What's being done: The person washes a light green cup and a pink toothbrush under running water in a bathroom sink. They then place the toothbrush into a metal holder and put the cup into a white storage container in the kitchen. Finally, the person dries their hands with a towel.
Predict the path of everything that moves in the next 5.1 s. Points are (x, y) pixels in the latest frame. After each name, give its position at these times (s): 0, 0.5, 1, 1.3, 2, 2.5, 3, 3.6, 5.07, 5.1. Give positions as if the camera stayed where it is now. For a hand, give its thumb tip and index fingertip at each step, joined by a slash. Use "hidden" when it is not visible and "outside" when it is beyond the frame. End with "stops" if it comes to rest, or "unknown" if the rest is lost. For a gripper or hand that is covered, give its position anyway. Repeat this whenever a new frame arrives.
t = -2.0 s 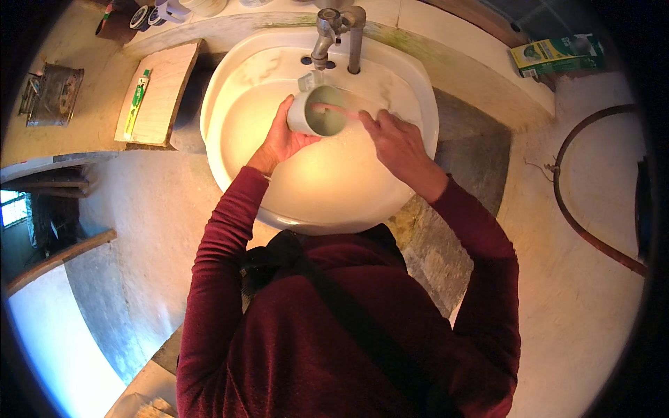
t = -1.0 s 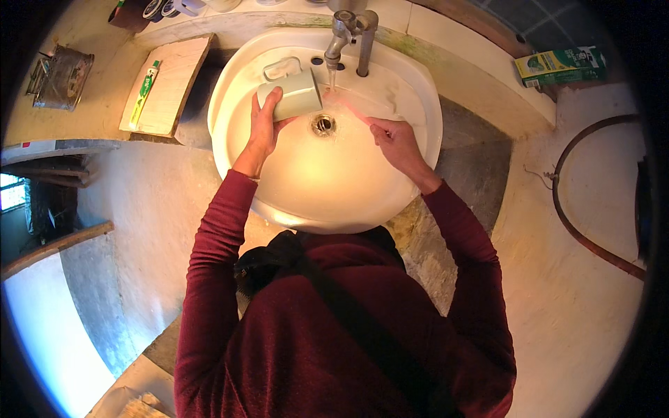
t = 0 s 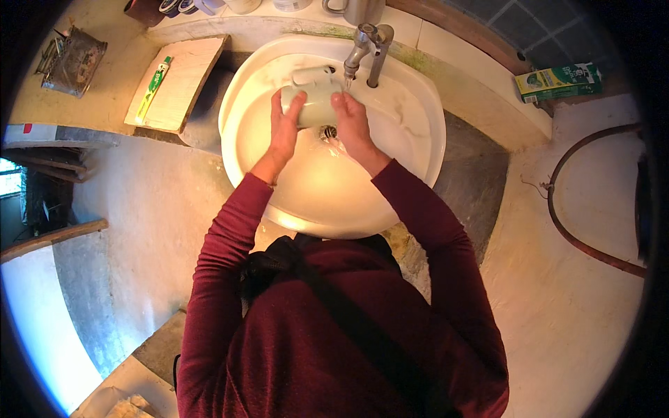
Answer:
light green cup: (313, 103) (323, 102) (318, 96) (334, 107) (334, 112) (323, 112) (325, 119) (330, 119) (325, 114) (324, 114)
left hand: (302, 96)/(295, 90) (304, 85)/(312, 88) (291, 78)/(309, 87) (327, 99)/(321, 80) (332, 80)/(330, 86) (316, 91)/(313, 93) (320, 93)/(318, 95) (317, 93)/(317, 98) (320, 99)/(311, 92) (321, 99)/(308, 92)
right hand: (332, 97)/(330, 107) (332, 106)/(328, 106) (325, 122)/(323, 110) (335, 115)/(335, 112) (343, 114)/(338, 109) (328, 106)/(332, 87) (323, 100)/(330, 91) (329, 91)/(335, 99) (345, 95)/(336, 104) (342, 96)/(332, 104)

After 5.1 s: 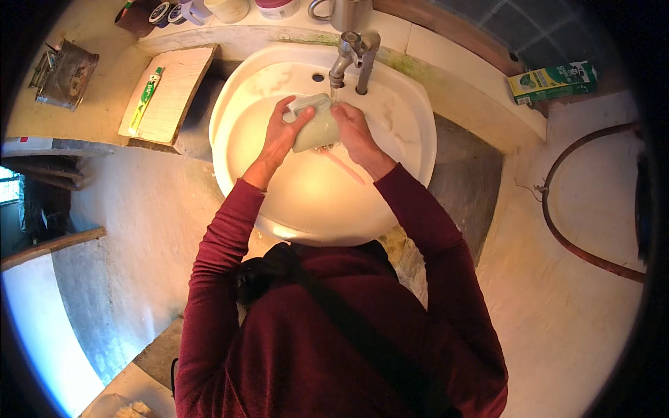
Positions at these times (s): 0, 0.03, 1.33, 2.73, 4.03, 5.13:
light green cup: (315, 123) (314, 123) (324, 120) (327, 124) (291, 106) (326, 104)
pink toothbrush: (343, 166) (343, 166) (343, 166) (343, 166) (343, 166) (390, 141)
left hand: (309, 108)/(300, 101) (310, 109)/(297, 101) (314, 110)/(304, 91) (284, 113)/(302, 117) (293, 132)/(290, 128) (315, 125)/(314, 128)
right hand: (335, 103)/(325, 113) (331, 104)/(322, 113) (321, 139)/(328, 133) (337, 141)/(329, 132) (339, 127)/(342, 125) (387, 158)/(387, 162)

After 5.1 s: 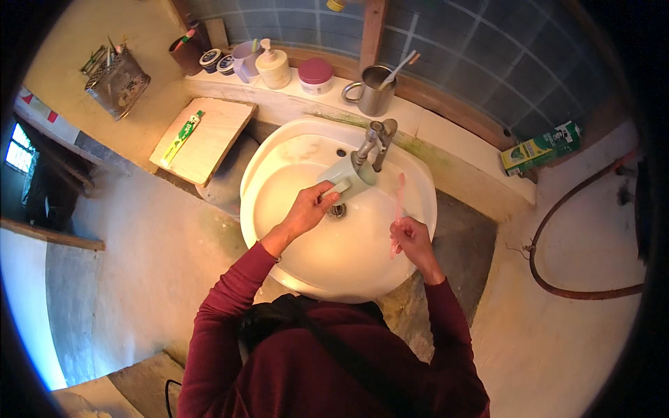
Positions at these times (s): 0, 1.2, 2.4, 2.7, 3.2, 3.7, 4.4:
light green cup: (348, 178) (287, 169) (255, 187) (213, 195) (140, 256) (122, 280) (114, 257)
pink toothbrush: (398, 212) (418, 185) (339, 213) (340, 222) (237, 230) (167, 216) (150, 55)
left hand: (337, 195)/(335, 197) (290, 204)/(283, 201) (268, 220)/(258, 224) (188, 234)/(205, 237) (132, 288)/(145, 289) (122, 304)/(129, 304) (110, 271)/(116, 272)
right hand: (393, 228)/(393, 231) (402, 198)/(400, 203) (349, 226)/(355, 229) (351, 229)/(357, 229) (241, 236)/(239, 242) (169, 230)/(171, 235) (144, 70)/(147, 69)

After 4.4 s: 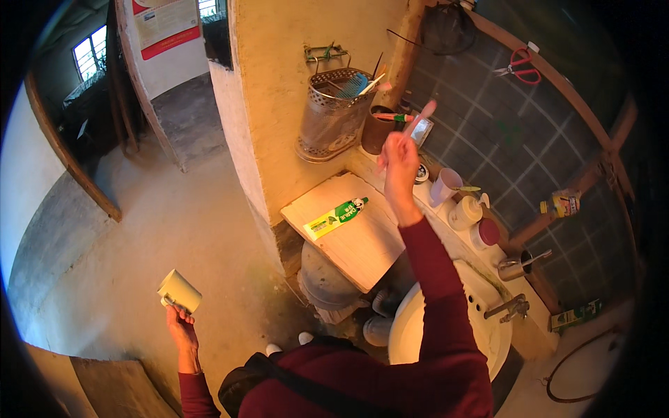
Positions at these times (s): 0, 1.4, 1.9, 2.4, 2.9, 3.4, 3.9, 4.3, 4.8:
light green cup: (180, 292) (181, 290) (183, 290) (187, 288) (190, 288) stops
pink toothbrush: (410, 130) (436, 49) (393, 57) (380, 66) (376, 69) hidden hidden hidden (368, 82)
cream tail comb: (368, 87) (368, 87) (368, 87) (368, 87) (368, 87) (361, 85) (369, 88) (356, 83) (351, 66)
left hand: (168, 305)/(177, 311) (165, 300)/(174, 308) (167, 301)/(177, 309) (172, 298)/(180, 305) (175, 297)/(184, 306) stops
right hand: (392, 138)/(389, 137) (424, 55)/(424, 52) (379, 44)/(378, 45) (375, 48)/(387, 48) (375, 47)/(387, 57) (374, 72)/(372, 66) (358, 53)/(358, 45) (351, 78)/(349, 65) (352, 48)/(355, 47)

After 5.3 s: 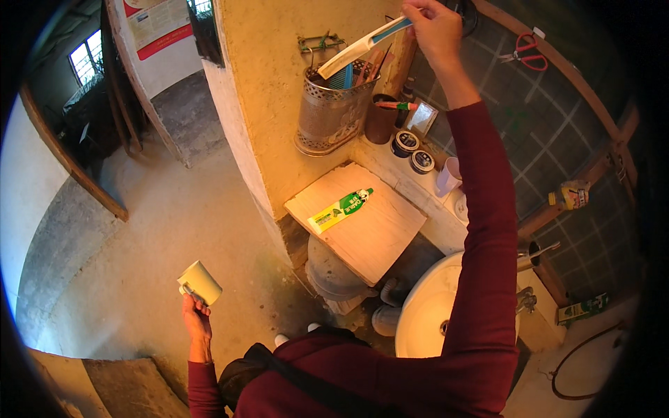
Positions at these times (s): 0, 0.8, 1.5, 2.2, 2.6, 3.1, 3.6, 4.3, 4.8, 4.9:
light green cup: (200, 284) (204, 280) (204, 283) (223, 272) (218, 251) (186, 268) (174, 260) (161, 262) (161, 266) (161, 268)
white comb with green handle: (365, 46) (397, 37) (393, 58) (351, 122) (260, 212) (208, 236) (200, 247) (200, 248) (196, 245) (198, 243)
cream tail comb: (362, 41) (389, 30) (378, 48) (341, 89) (248, 186) (219, 233) (211, 241) (243, 276) (265, 297) (263, 299)
left hand: (185, 293)/(194, 302) (188, 288)/(196, 297) (188, 292)/(197, 300) (219, 278)/(225, 270) (231, 240)/(244, 225) (189, 237)/(198, 236) (191, 239)/(194, 233) (189, 246)/(191, 236) (182, 250)/(188, 237) (182, 251)/(187, 243)
right hand: (408, 7)/(408, 8) (455, 15)/(455, 14) (444, 24)/(444, 21) (428, 72)/(432, 66) (309, 162)/(315, 153) (255, 230)/(256, 225) (248, 253)/(240, 253) (233, 258)/(235, 257) (233, 251)/(234, 258) (232, 249)/(231, 259)

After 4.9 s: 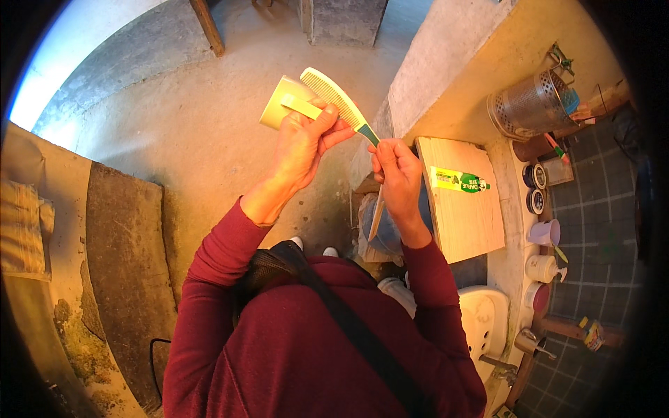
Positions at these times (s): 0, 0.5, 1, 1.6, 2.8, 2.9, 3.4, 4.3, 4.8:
light green cup: (289, 107) (284, 106) (327, 123) (315, 106) (288, 104) (291, 106) (277, 114) (328, 125) (314, 120)
white comb with green handle: (349, 111) (353, 100) (384, 69) (341, 103) (331, 110) (334, 111) (312, 116) (336, 178) (404, 127)
cream tail comb: (377, 212) (374, 211) (345, 173) (326, 139) (307, 139) (309, 142) (312, 147) (314, 182) (385, 97)
left hand: (334, 107)/(340, 103) (331, 109)/(338, 103) (357, 157)/(364, 153) (348, 126)/(337, 124) (329, 126)/(315, 127) (328, 126)/(319, 129) (304, 110)/(314, 115) (342, 135)/(357, 144) (353, 131)/(363, 128)
right hand: (384, 144)/(372, 151) (381, 136)/(367, 142) (389, 105)/(377, 104) (359, 139)/(345, 152) (344, 147)/(322, 152) (344, 145)/(323, 153) (354, 141)/(353, 132) (379, 147)/(370, 137) (385, 153)/(380, 154)

